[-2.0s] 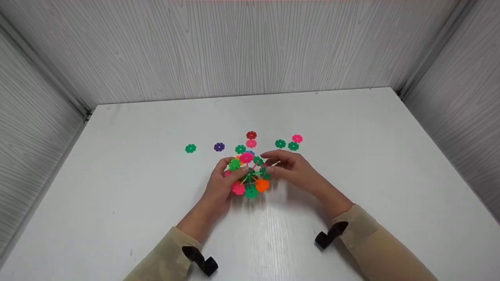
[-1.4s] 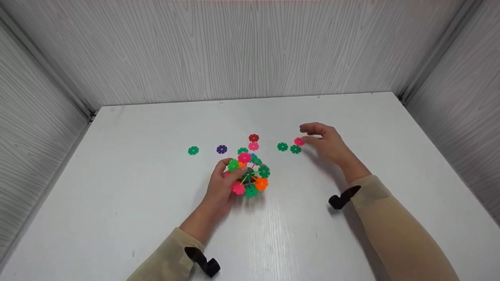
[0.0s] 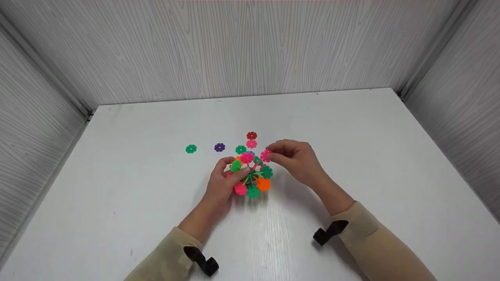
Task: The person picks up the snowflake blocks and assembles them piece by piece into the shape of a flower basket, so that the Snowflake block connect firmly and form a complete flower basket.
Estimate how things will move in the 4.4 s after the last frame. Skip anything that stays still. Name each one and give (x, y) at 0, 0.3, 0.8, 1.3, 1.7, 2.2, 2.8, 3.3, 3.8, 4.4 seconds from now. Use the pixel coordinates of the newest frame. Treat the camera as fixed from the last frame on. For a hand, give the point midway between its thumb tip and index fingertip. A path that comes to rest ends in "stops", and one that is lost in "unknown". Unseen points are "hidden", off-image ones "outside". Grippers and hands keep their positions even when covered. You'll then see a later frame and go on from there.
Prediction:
multicolored snowflake block basket: (250, 176) (251, 176) (251, 179) (251, 179) (253, 180) (256, 179) (282, 173) (313, 167) (325, 159) (324, 158)
pink snowflake block: (266, 156) (262, 162) (260, 164) (258, 168) (261, 167) (268, 166) (295, 161) (323, 156) (335, 148) (336, 148)
left hand: (241, 160) (242, 161) (242, 162) (242, 162) (243, 162) (247, 161) (264, 167) (297, 159) (310, 150) (256, 138)
right hand: (264, 150) (260, 155) (259, 159) (258, 163) (259, 161) (263, 167) (288, 160) (317, 153) (333, 145) (339, 129)

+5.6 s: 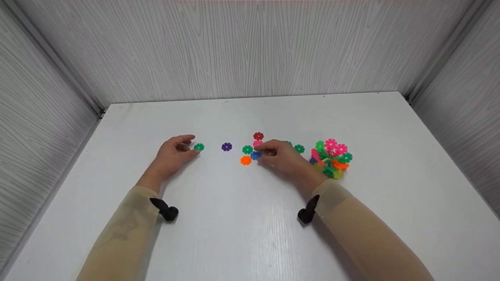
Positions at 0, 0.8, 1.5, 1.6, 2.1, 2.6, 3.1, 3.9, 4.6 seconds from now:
green snowflake block: (198, 147) (199, 148) (205, 153) (213, 156) (257, 170) (258, 172) (257, 176) (247, 167) (224, 157)
blue snowflake block: (255, 155) (256, 156) (258, 158) (260, 160) (273, 165) (269, 170) (267, 174) (257, 166) (232, 153)
left hand: (193, 141) (196, 144) (204, 149) (212, 150) (254, 164) (255, 168) (258, 172) (246, 162) (225, 151)
right hand: (253, 151) (252, 153) (253, 154) (255, 155) (269, 160) (266, 166) (265, 169) (263, 163) (243, 161)

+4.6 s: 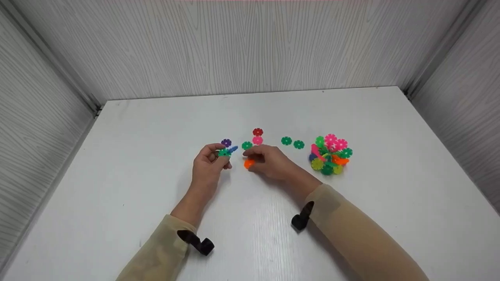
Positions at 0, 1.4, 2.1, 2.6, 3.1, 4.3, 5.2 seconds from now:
green snowflake block: (223, 153) (243, 168) (243, 170) (241, 168) (238, 166) stops
blue snowflake block: (232, 149) (255, 165) (255, 167) (254, 167) (250, 163) stops
orange snowflake block: (249, 164) (267, 164) (266, 166) (264, 165) (258, 163) stops
green snowflake block: (286, 140) (286, 140) (286, 140) (286, 140) (286, 140) (287, 144) (273, 161)
left hand: (224, 148) (252, 163) (252, 165) (252, 165) (247, 161) stops
right hand: (243, 158) (265, 157) (264, 159) (263, 160) (272, 144) (278, 138) (268, 153)

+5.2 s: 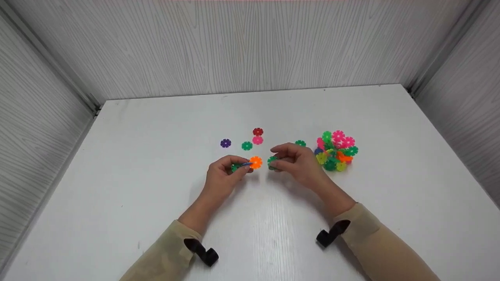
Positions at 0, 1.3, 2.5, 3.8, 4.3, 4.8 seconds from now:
green snowflake block: (235, 168) (245, 184) (241, 183) stops
blue snowflake block: (246, 164) hidden (244, 174) stops
green snowflake block: (273, 162) (266, 166) (259, 162) stops
right hand: (268, 154) (263, 163) (280, 142) (292, 140) (293, 142) (289, 139)

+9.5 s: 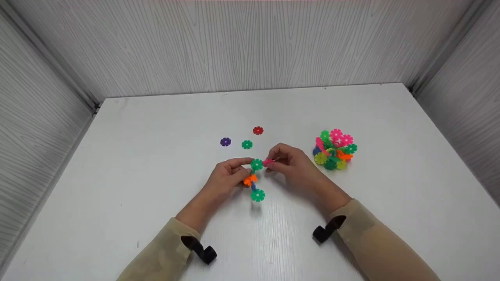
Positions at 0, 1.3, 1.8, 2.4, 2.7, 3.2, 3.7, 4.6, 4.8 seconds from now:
green snowflake block: (258, 195) (250, 209) (240, 199) (241, 199) (245, 201) (254, 207) (253, 208) (251, 206) (249, 205)
blue snowflake block: (254, 187) (246, 199) (235, 190) (236, 191) (240, 192) (249, 198) (249, 199) (247, 197) (244, 197)
orange snowflake block: (250, 180) (242, 190) (230, 181) (231, 182) (235, 184) (244, 189) (244, 190) (242, 187) (240, 187)
green snowflake block: (252, 172) (247, 181) (234, 172) (235, 173) (239, 174) (248, 179) (247, 180) (245, 177) (244, 177)
green snowflake block: (256, 165) (252, 173) (238, 164) (239, 166) (243, 166) (252, 171) (252, 172) (250, 170) (248, 169)
pink snowflake block: (267, 162) (262, 170) (246, 160) (248, 161) (252, 163) (261, 166) (261, 168) (258, 165) (256, 165)
red snowflake block: (258, 130) (258, 130) (258, 130) (261, 145) (268, 160) (274, 162) (269, 166) (267, 163) (265, 163)
left hand: (249, 162) (247, 164) (233, 156) (234, 156) (238, 158) (247, 163) (248, 164) (246, 162) (244, 161)
right hand: (263, 159) (260, 161) (259, 124) (257, 140) (264, 153) (271, 158) (265, 162) (266, 152) (263, 155)

